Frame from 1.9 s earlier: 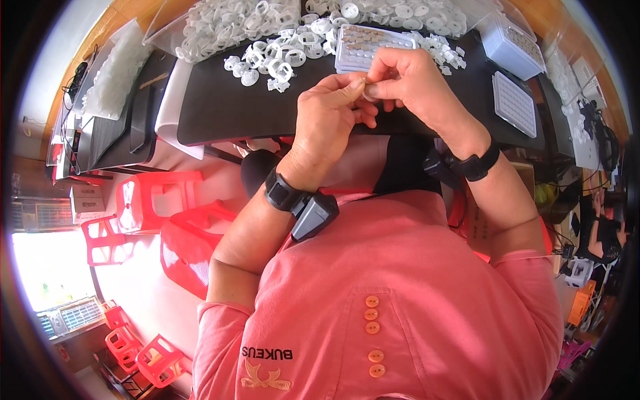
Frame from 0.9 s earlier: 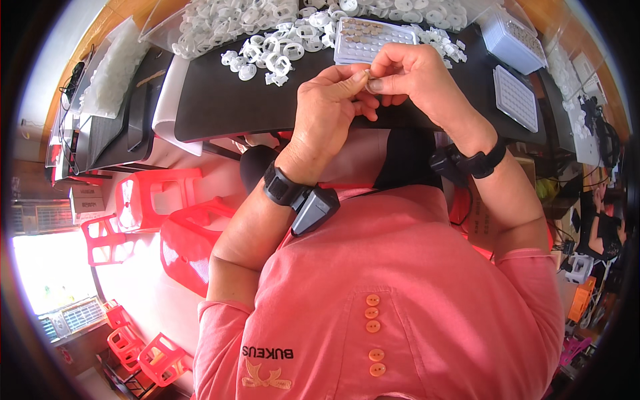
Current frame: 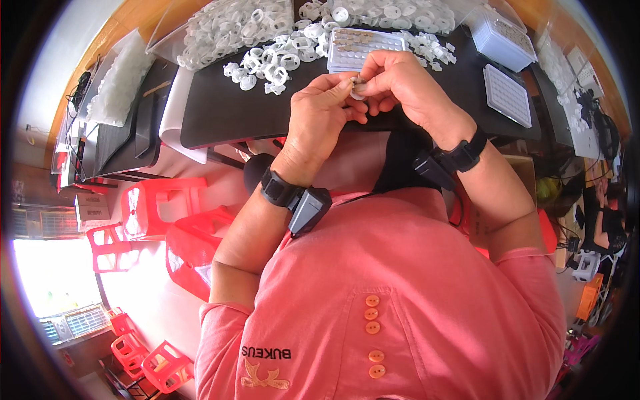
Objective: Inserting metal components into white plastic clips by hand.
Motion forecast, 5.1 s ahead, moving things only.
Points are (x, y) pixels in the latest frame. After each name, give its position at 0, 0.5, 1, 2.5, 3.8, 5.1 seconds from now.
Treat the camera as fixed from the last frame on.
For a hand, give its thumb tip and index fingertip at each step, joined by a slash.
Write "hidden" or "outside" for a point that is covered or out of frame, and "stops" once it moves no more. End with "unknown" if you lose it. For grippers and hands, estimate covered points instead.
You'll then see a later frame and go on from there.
small white plastic cover: hidden hidden hidden (359, 70) (355, 83) (368, 87)
left hand: (345, 77)/(357, 78) (345, 78)/(358, 77) (344, 77)/(356, 76) (340, 84)/(344, 75) (341, 91)/(351, 78) (368, 98)/(364, 80)

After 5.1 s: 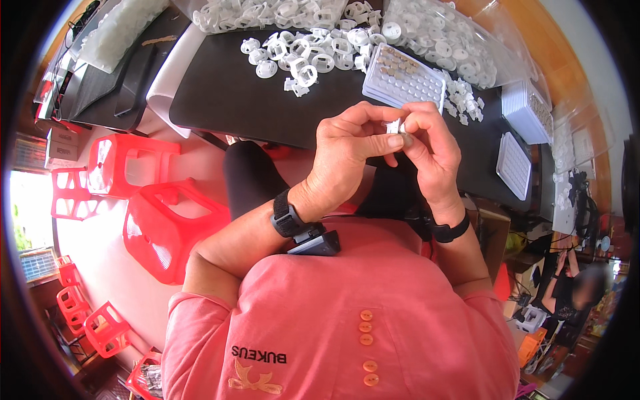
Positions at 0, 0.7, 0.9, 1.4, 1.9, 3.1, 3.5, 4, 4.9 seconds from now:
round white plastic clip: (396, 129) (399, 126) (399, 130) (397, 127) (392, 121) (382, 113) (364, 107) (347, 111) (348, 109)
small white plastic cover: (403, 127) (407, 121) (406, 126) (404, 122) (419, 104) (394, 106) hidden hidden (351, 91)
left hand: (398, 138)/(400, 117) (404, 137)/(403, 118) (402, 139)/(400, 119) (401, 137)/(401, 119) (383, 118)/(394, 109) (372, 105)/(384, 101) (349, 89)/(368, 108) (338, 87)/(352, 117) (324, 109)/(312, 91)
right hand: (402, 133)/(408, 130) (406, 126)/(411, 126) (405, 133)/(410, 129) (403, 129)/(408, 127) (421, 116)/(417, 109) (399, 117)/(399, 111) (381, 103)/(382, 102) (352, 114)/(356, 100) (352, 92)/(348, 79)

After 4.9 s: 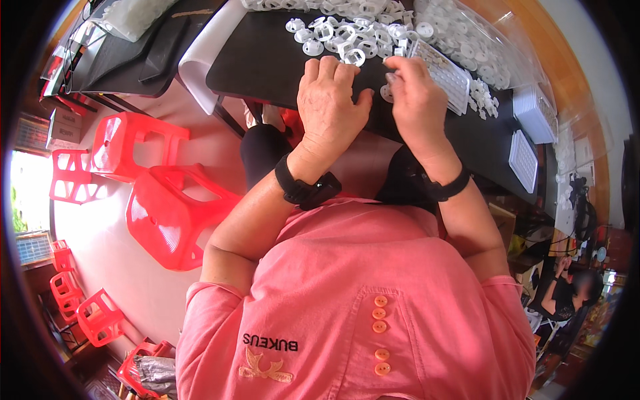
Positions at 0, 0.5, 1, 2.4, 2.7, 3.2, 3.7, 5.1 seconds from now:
round white plastic clip: (387, 93) (387, 92) (381, 82) (444, 107) (464, 125) (461, 137) (457, 132) (460, 130)
small white plastic cover: (391, 77) hidden hidden (450, 98) hidden hidden hidden hidden
left hand: (363, 92)/(356, 73) (383, 111)/(371, 75) (381, 102)/(357, 59) (393, 110)/(390, 81) (574, 224)/outside unknown
right hand: (391, 78)/(390, 66) (387, 93)/(395, 83) (380, 72)/(386, 70) (454, 106)/(447, 100) (470, 126)/(472, 122) (469, 140)/(468, 138) (465, 134)/(465, 131) (462, 128)/(467, 127)

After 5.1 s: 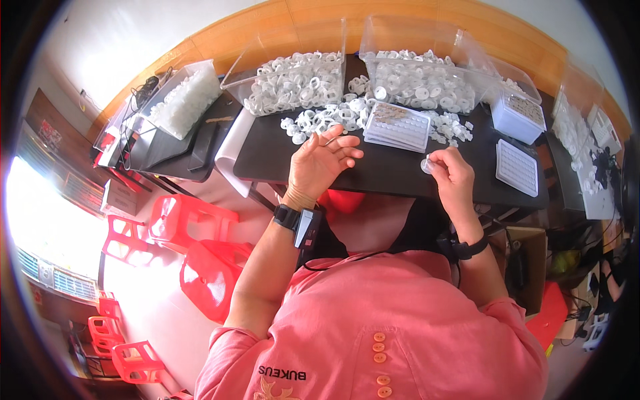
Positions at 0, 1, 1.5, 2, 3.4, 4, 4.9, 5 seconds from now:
left hand: (311, 135)/(343, 127) (326, 137)/(347, 124) (335, 147)/(349, 125) (337, 166)/(344, 120) (321, 157)/(314, 168) stops

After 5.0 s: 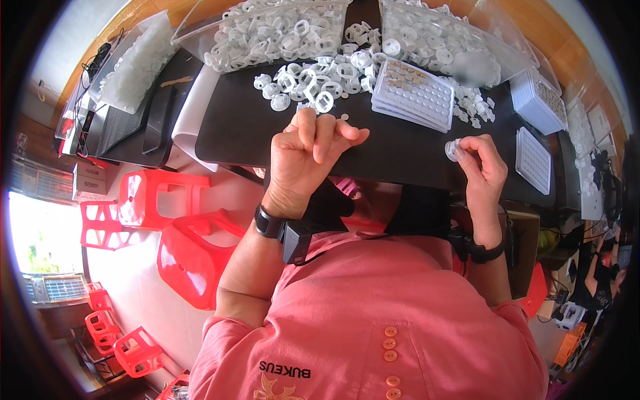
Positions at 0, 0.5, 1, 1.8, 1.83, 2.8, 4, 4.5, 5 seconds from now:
left hand: (313, 136)/(303, 147) (310, 138)/(298, 146) (312, 137)/(296, 147) (311, 139)/(298, 149) (312, 139)/(298, 149) (313, 137)/(298, 147) (309, 141)/(292, 145) stops

